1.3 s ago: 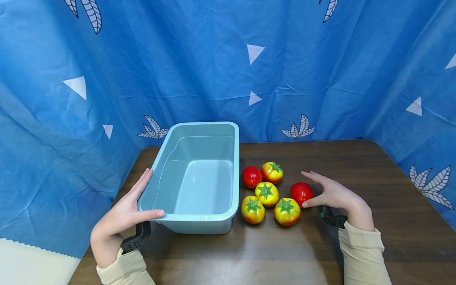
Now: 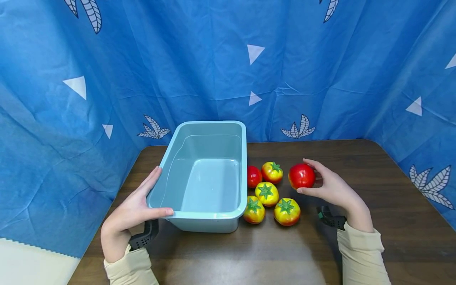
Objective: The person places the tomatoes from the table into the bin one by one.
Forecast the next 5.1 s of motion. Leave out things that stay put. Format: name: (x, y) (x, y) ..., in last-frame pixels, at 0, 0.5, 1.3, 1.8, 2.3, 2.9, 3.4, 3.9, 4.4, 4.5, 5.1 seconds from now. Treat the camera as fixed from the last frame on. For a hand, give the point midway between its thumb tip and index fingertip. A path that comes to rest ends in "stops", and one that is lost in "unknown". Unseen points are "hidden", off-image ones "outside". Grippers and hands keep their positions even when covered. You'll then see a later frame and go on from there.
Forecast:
red and yellow tomato: (301, 177) (292, 166) (267, 166) (244, 176) (230, 183) (225, 190) (214, 162) stops
right hand: (303, 177) (295, 166) (271, 166) (249, 177) (237, 185) (230, 192) (233, 190) (244, 182) (256, 175) (258, 173) (274, 163)

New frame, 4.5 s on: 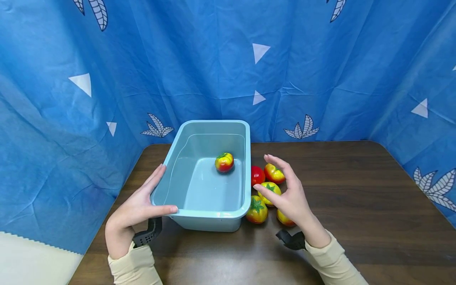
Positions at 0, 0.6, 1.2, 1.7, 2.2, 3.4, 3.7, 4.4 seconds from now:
red and yellow tomato: (275, 173) (275, 173) (275, 173) (275, 173) (275, 173) (276, 171) (278, 170) (284, 160)
right hand: (263, 173) (278, 162) (292, 162) (294, 163) (288, 167) (277, 171) (279, 170) (287, 160)

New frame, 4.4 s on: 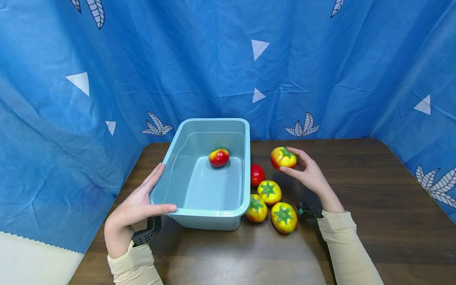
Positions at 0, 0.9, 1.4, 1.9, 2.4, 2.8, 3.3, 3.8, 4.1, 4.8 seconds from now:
red and yellow tomato: (284, 158) (282, 157) (276, 162) (268, 168) (259, 176) (252, 178) (245, 181) (202, 170) stops
right hand: (287, 159) (286, 157) (280, 162) (272, 168) (263, 175) (256, 179) (251, 182) (250, 181) (258, 177) (270, 168)

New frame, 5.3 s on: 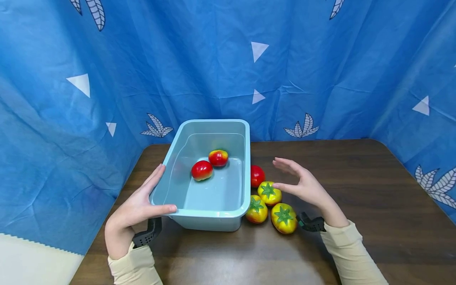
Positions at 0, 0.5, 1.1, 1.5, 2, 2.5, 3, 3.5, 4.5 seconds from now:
yellow and orange-red tomato: (269, 193) (269, 193) (269, 193) (269, 191) (272, 189) (273, 186) (275, 182) (277, 179) (266, 172)
right hand: (276, 173) (274, 179) (271, 188) (271, 190) (273, 187) (274, 184) (277, 180) (279, 179) (270, 169)

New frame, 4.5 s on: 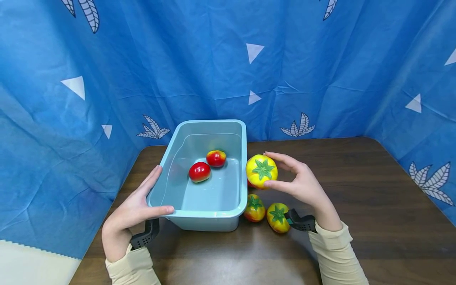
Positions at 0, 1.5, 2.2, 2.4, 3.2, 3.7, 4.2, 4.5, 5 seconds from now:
yellow and orange-red tomato: (261, 172) (234, 178) (199, 202) stops
right hand: (267, 168) (238, 176) (239, 176) (244, 172) (256, 166) (259, 170) (268, 169) stops

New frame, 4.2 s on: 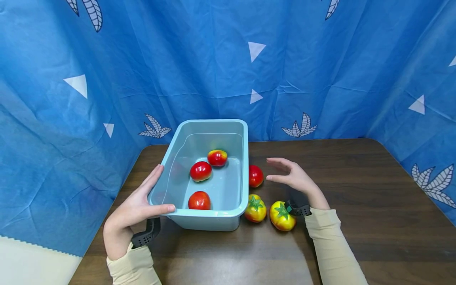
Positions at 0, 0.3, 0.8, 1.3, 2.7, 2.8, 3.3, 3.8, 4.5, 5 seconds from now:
red and yellow tomato: (255, 176) (255, 176) (255, 176) (255, 176) (255, 173) (257, 173) (265, 165) (268, 157) (268, 154) (259, 158)
red and yellow tomato: (283, 216) (283, 216) (283, 219) (281, 221) (271, 276) stops
right hand: (269, 169) (270, 169) (269, 168) (266, 169) (255, 174) (256, 173) (267, 163) (271, 157) (272, 153) (264, 159)

